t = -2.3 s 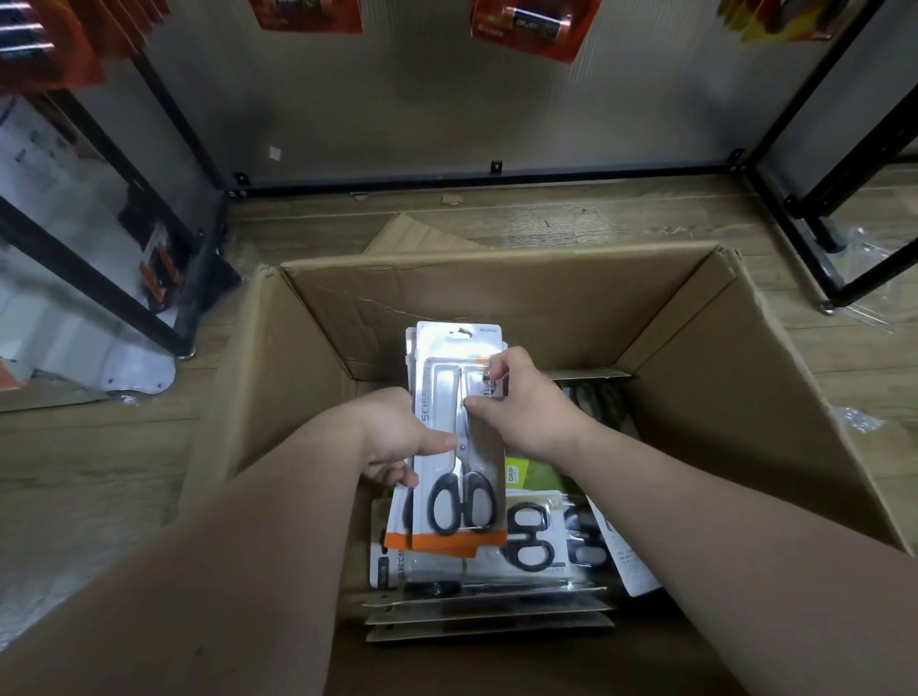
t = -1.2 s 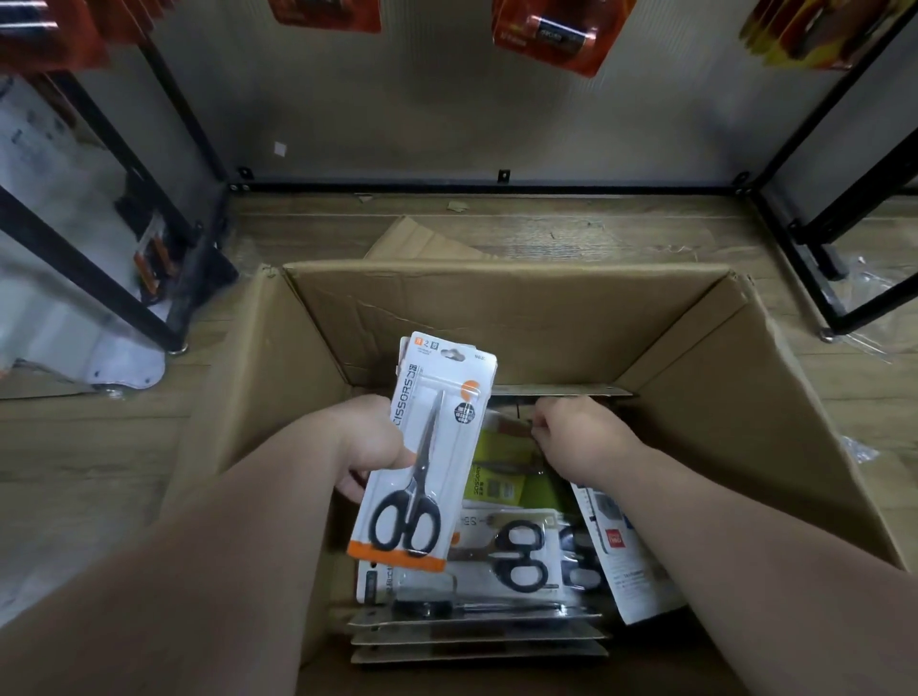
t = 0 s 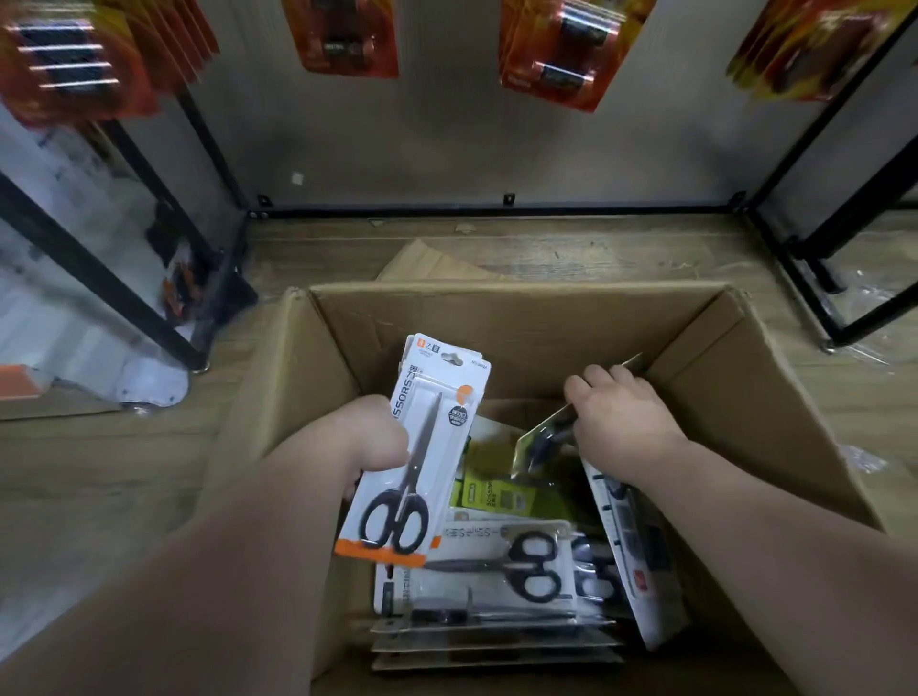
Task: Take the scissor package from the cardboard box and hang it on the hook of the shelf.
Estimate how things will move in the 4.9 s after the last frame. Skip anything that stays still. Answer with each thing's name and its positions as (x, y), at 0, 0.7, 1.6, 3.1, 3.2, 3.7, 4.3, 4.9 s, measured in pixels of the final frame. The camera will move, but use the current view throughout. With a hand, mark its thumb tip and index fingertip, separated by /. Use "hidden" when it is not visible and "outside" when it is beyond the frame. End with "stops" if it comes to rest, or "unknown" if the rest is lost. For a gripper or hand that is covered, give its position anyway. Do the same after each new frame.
white and orange scissors package: (415, 452) (424, 486) (432, 442) (433, 522) (435, 520) (425, 484) hidden hidden
green scissors package: (562, 426) (481, 468) (466, 463) (458, 409) (460, 405) (458, 338) hidden hidden
left hand: (398, 453)/(417, 449) (444, 473)/(457, 462) (442, 471)/(461, 444) (438, 434)/(451, 405) (441, 431)/(452, 400) (433, 374)/(447, 348) unknown
right hand: (576, 415)/(567, 390) (478, 451)/(452, 433) (516, 438)/(540, 440) (541, 395)/(544, 391) (547, 418)/(548, 400) (547, 405)/(553, 390) unknown

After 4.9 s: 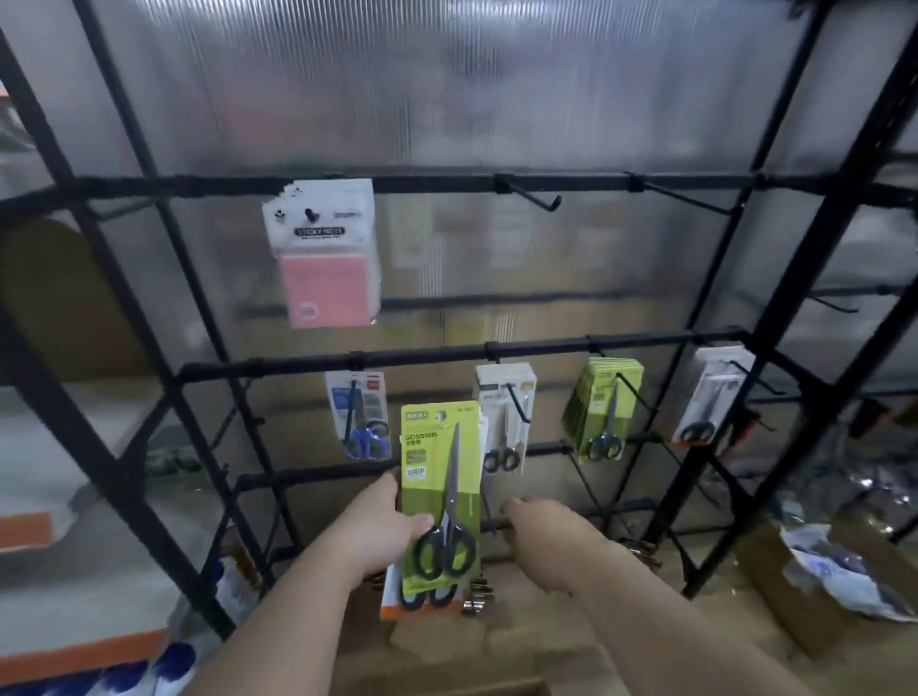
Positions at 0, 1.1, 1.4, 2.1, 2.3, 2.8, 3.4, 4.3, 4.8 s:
white and orange scissors package: (425, 598) (529, 544) (597, 464) (631, 448) (613, 444) (619, 431) (624, 424) (665, 435) (667, 447)
green scissors package: (440, 495) (541, 471) (587, 448) (648, 464) (670, 478) (649, 467) (608, 421) (652, 380) (652, 380)
left hand: (431, 516)/(427, 479) (545, 493)/(524, 461) (577, 460)/(571, 436) (568, 463)/(574, 437) (562, 455)/(556, 430) (566, 446)/(559, 423) (560, 443)/(556, 421) (593, 441)/(587, 418) (589, 443)/(591, 424)
right hand: (513, 527)/(509, 514) (568, 474)/(578, 484) (611, 450)/(634, 466) (667, 467)/(660, 472) (689, 480)/(685, 486) (666, 464)/(667, 475) (624, 414)/(622, 428) (606, 451)/(611, 452) (630, 458)/(643, 468)

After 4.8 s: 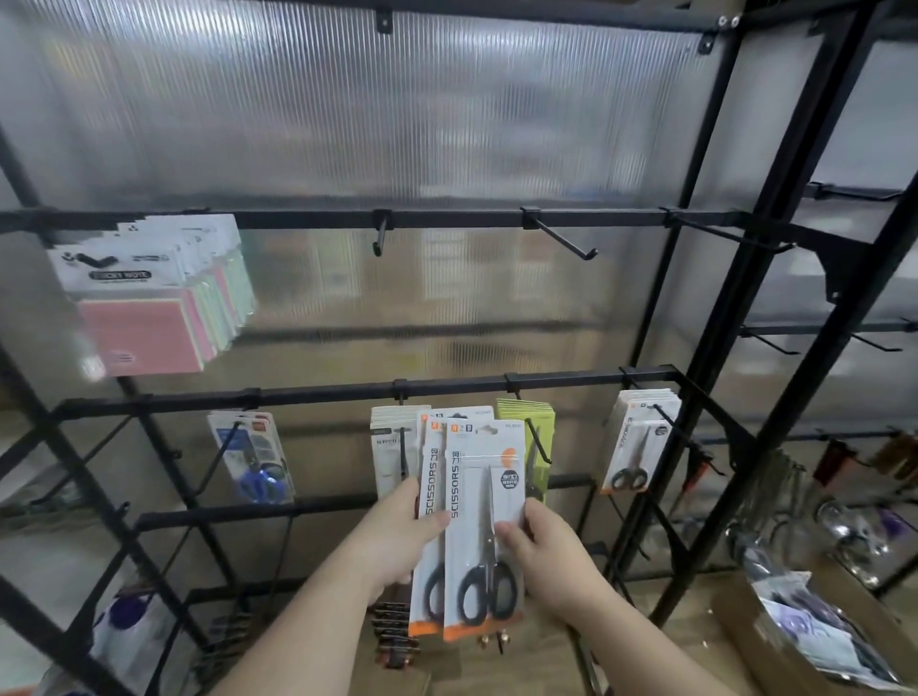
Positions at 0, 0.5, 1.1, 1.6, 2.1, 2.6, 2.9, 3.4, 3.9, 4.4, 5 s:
white and orange scissors package: (485, 528) (626, 516) (712, 504) (701, 501) (703, 499) (699, 495) (666, 464) (678, 430) stops
white and orange scissors package: (429, 531) (577, 495) (659, 458) (640, 450) (643, 446) (657, 441) (636, 435) (631, 438) (690, 477) (761, 518) (733, 501)
white and orange scissors package: hidden hidden hidden hidden hidden hidden hidden hidden (581, 436) (574, 486) (570, 478)
left hand: (450, 505)/(459, 483) (521, 487)/(523, 461) (557, 475)/(559, 454) (542, 470)/(545, 450) (544, 467)/(546, 444) (557, 466)/(560, 441) (536, 463)/(543, 442) (540, 465)/(545, 441) (591, 468)/(600, 458) (562, 472)/(568, 460) (557, 465)/(564, 453)
right hand: (503, 521)/(510, 536) (623, 519)/(616, 520) (706, 516)/(718, 532) (691, 513)/(695, 528) (695, 509)/(689, 510) (696, 496)/(693, 503) (669, 467)/(669, 480) (605, 472)/(606, 497) (625, 477)/(620, 467) (718, 505)/(711, 514) (700, 495)/(696, 504)

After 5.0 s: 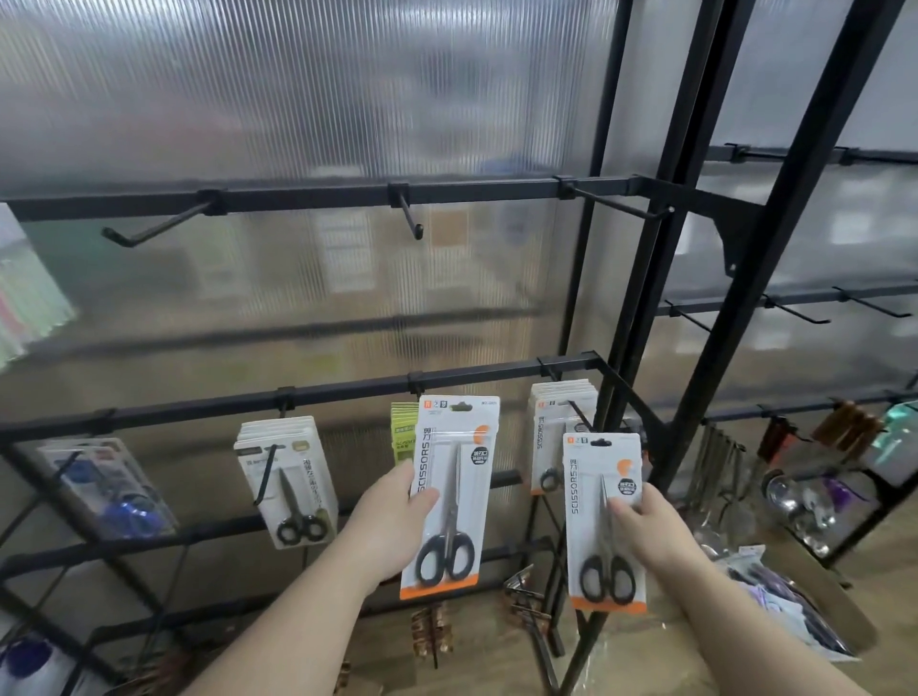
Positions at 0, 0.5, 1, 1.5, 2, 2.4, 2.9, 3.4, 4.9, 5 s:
white and orange scissors package: (605, 522) (596, 490) (558, 444) (593, 442) (593, 442) (593, 442) (593, 442) (593, 442) hidden hidden
white and orange scissors package: (450, 495) (472, 493) (455, 486) (492, 491) (541, 520) (601, 519) (594, 519) (584, 495) (573, 448) (573, 448)
left hand: (435, 482)/(447, 466) (456, 480)/(465, 466) (439, 476)/(448, 458) (476, 480)/(490, 466) (516, 510)/(517, 521) (487, 519)/(485, 524) (467, 514)/(466, 520) (449, 516)/(448, 519) (308, 617)/(307, 615) (269, 636)/(272, 627)
right hand: (612, 498)/(607, 508) (602, 471)/(606, 489) (575, 436)/(583, 458) (537, 462)/(516, 486) (570, 509)/(559, 502) (625, 508)/(621, 508) (614, 506)/(612, 507) (603, 485)/(604, 492) (428, 590)/(444, 580) (394, 611)/(414, 601)

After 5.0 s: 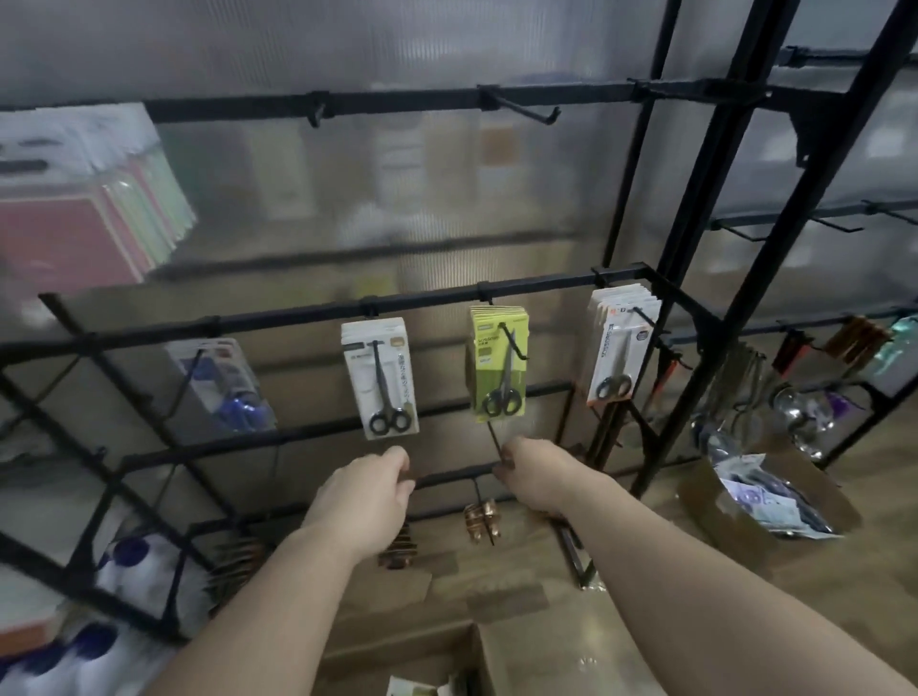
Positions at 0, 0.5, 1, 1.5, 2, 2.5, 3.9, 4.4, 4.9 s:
left hand: (415, 474)/(411, 471) (234, 526)/(232, 498) (305, 615)/(294, 583) outside outside outside outside outside outside
right hand: (501, 462)/(510, 460) (322, 525)/(351, 506) (341, 602)/(356, 591) outside outside outside/(409, 688) outside outside outside

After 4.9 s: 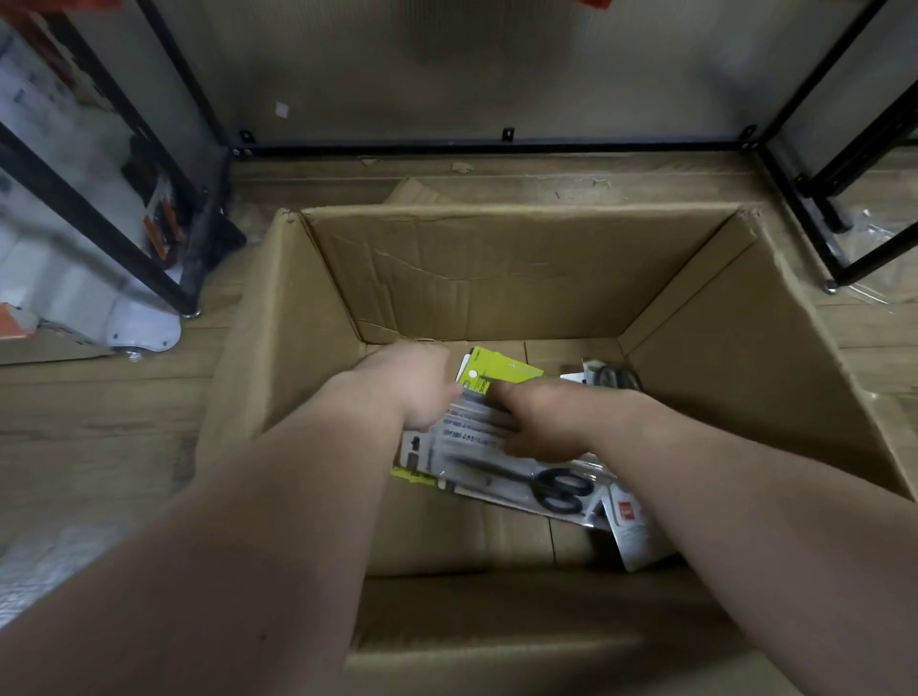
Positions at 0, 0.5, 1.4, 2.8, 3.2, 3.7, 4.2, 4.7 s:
white and gold scissors package: (480, 413) (468, 421) (513, 374) (440, 394) (429, 377) (422, 380) (430, 389) (431, 412)
white and gold scissors package: hidden hidden (487, 455) (497, 455) (549, 406) (566, 417) (537, 407) (517, 400)
white and gold scissors package: hidden hidden hidden hidden hidden (647, 465) (612, 484) (586, 480)
stack of white scissors packages: (502, 471) (496, 482) (467, 530) stops
left hand: (458, 381)/(439, 367) (438, 451)/(446, 402) (432, 368)/(424, 312) (407, 378)/(418, 379) (399, 371)/(404, 372) (400, 381)/(406, 380) (408, 386)/(428, 391) (423, 407)/(430, 411)
right hand: (505, 440)/(496, 408) (485, 458)/(478, 410) (536, 353)/(532, 345) (516, 447)/(509, 422) (578, 417)/(576, 399) (615, 439)/(595, 419) (577, 432)/(562, 422) (561, 431)/(544, 424)

